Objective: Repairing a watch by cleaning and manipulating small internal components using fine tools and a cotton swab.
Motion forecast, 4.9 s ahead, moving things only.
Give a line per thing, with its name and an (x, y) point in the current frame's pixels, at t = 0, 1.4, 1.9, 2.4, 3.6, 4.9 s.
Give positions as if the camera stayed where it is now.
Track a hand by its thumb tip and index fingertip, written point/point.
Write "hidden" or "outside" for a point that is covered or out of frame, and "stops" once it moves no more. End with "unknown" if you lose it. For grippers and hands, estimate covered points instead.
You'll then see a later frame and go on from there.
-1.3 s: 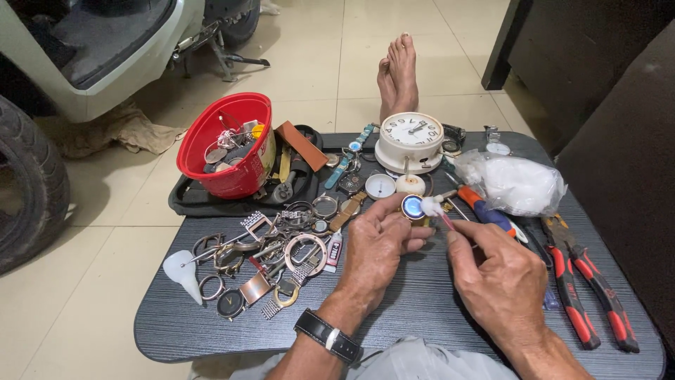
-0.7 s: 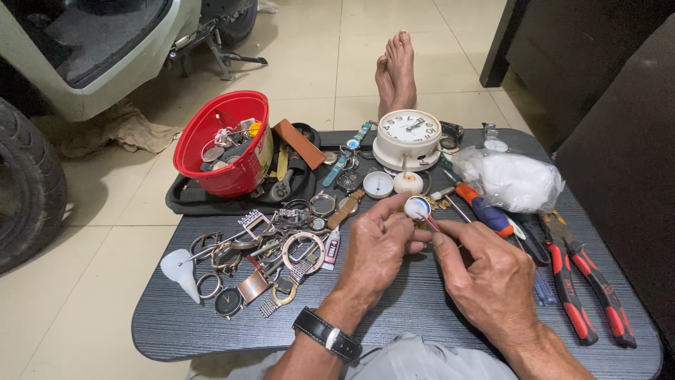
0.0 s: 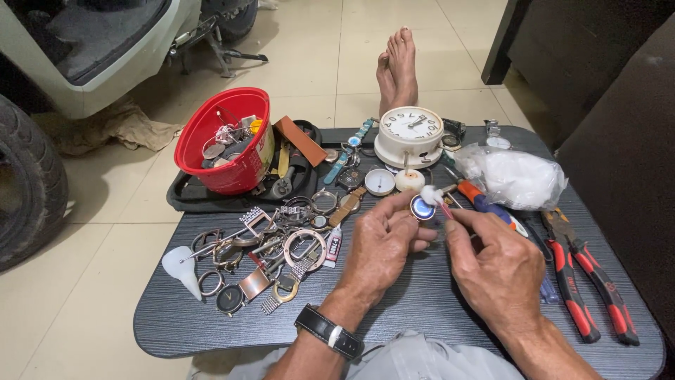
right hand: (455, 226)/(453, 214) (450, 239)/(448, 226) (453, 236)/(453, 225) (446, 228)/(443, 215) (446, 231)/(443, 218) (451, 238)/(450, 225)

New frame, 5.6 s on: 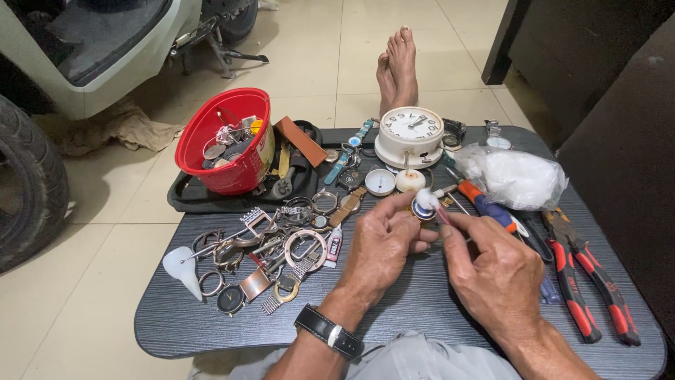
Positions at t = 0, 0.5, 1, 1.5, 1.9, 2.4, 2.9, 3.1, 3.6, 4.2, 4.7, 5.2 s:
pink tweezers with cotton wad tip: (440, 213) (435, 218) (436, 218) (435, 216) (431, 226) (456, 209) (449, 210) (448, 209) (441, 216) (430, 223) stops
left hand: (417, 221)/(414, 194) (416, 222)/(418, 195) (414, 222)/(414, 192) (405, 202)/(416, 191) (412, 208)/(415, 196) (421, 223)/(411, 187) (414, 206)/(428, 209) (415, 209)/(428, 205) (425, 224)/(414, 188) (407, 206)/(409, 189) (415, 223)/(412, 190) (415, 229)/(411, 193)
right hand: (450, 232)/(447, 214) (445, 236)/(440, 221) (448, 237)/(445, 221) (445, 239)/(443, 222) (441, 245)/(436, 227) (461, 232)/(465, 216) (456, 230)/(457, 216) (454, 229)/(454, 214) (450, 237)/(449, 220) (440, 245)/(438, 225) (446, 239)/(440, 222) (443, 238)/(437, 222)

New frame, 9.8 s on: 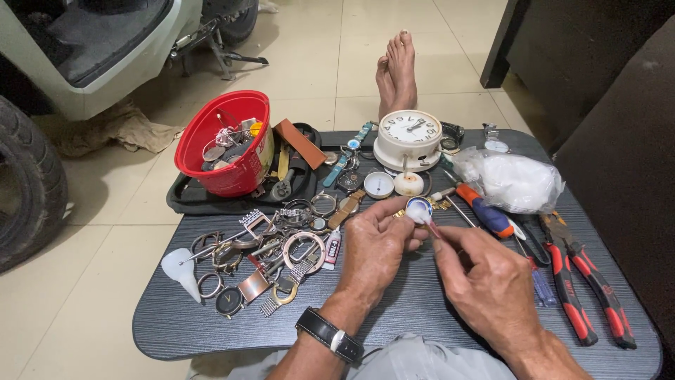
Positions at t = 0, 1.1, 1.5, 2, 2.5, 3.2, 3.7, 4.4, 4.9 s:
pink tweezers with cotton wad tip: (432, 227) (438, 220) (435, 223) (439, 223) (431, 221) (433, 215) (428, 220) (427, 217) (430, 213)
left hand: (410, 224)/(409, 203) (411, 222)/(411, 201) (408, 221)/(408, 194) (411, 220)/(412, 197) (406, 201)/(405, 195) (404, 208)/(405, 194) stops
right hand: (440, 248)/(436, 231) (442, 242)/(441, 225) (440, 244)/(438, 230) (445, 244)/(444, 229) (441, 249)/(440, 227) (442, 234)/(438, 217) (437, 239)/(432, 223) (435, 235)/(429, 218) (441, 233)/(437, 218)

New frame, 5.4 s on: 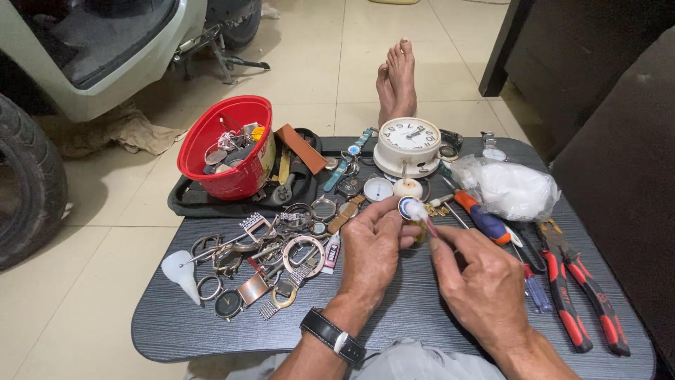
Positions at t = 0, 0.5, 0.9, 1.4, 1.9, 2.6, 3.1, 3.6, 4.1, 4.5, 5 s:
gold wristwatch with blue dial: (408, 209) (414, 209) (412, 208) (402, 210) (396, 215) (392, 213) (399, 225) (396, 217) (404, 216) (404, 223) (403, 225)
pink tweezers with cotton wad tip: (429, 225) (423, 228) (423, 227) (449, 212) (446, 212) (446, 213) (446, 212) (442, 215) (428, 223) (415, 234) (417, 232)
left hand: (399, 217)/(402, 202) (401, 219)/(405, 201) (402, 216)/(402, 198) (404, 212)/(401, 200) (402, 211)/(398, 192) (383, 199)/(398, 194) (396, 206)/(402, 212) (399, 222)/(394, 191) (404, 227)/(394, 191) (397, 212)/(400, 200) (396, 213)/(404, 203)
right hand: (437, 246)/(432, 229) (430, 248)/(426, 230) (430, 246)/(426, 230) (452, 236)/(457, 222) (449, 236)/(454, 223) (447, 236)/(453, 223) (448, 236)/(453, 223) (446, 238)/(449, 225) (437, 244)/(433, 229) (423, 252)/(420, 234) (425, 252)/(424, 229)

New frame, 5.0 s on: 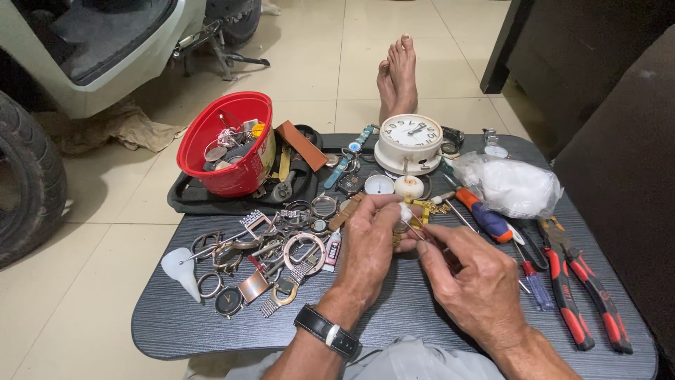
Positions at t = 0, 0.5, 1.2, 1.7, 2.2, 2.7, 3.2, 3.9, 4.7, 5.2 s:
left hand: (396, 210)/(403, 200) (395, 208)/(404, 198) (402, 213)/(402, 195) (402, 222)/(406, 200) (403, 226)/(411, 196) (405, 232)/(414, 196) (398, 227)/(398, 192) (391, 211)/(398, 190) (390, 208)/(399, 192) (398, 210)/(408, 194)

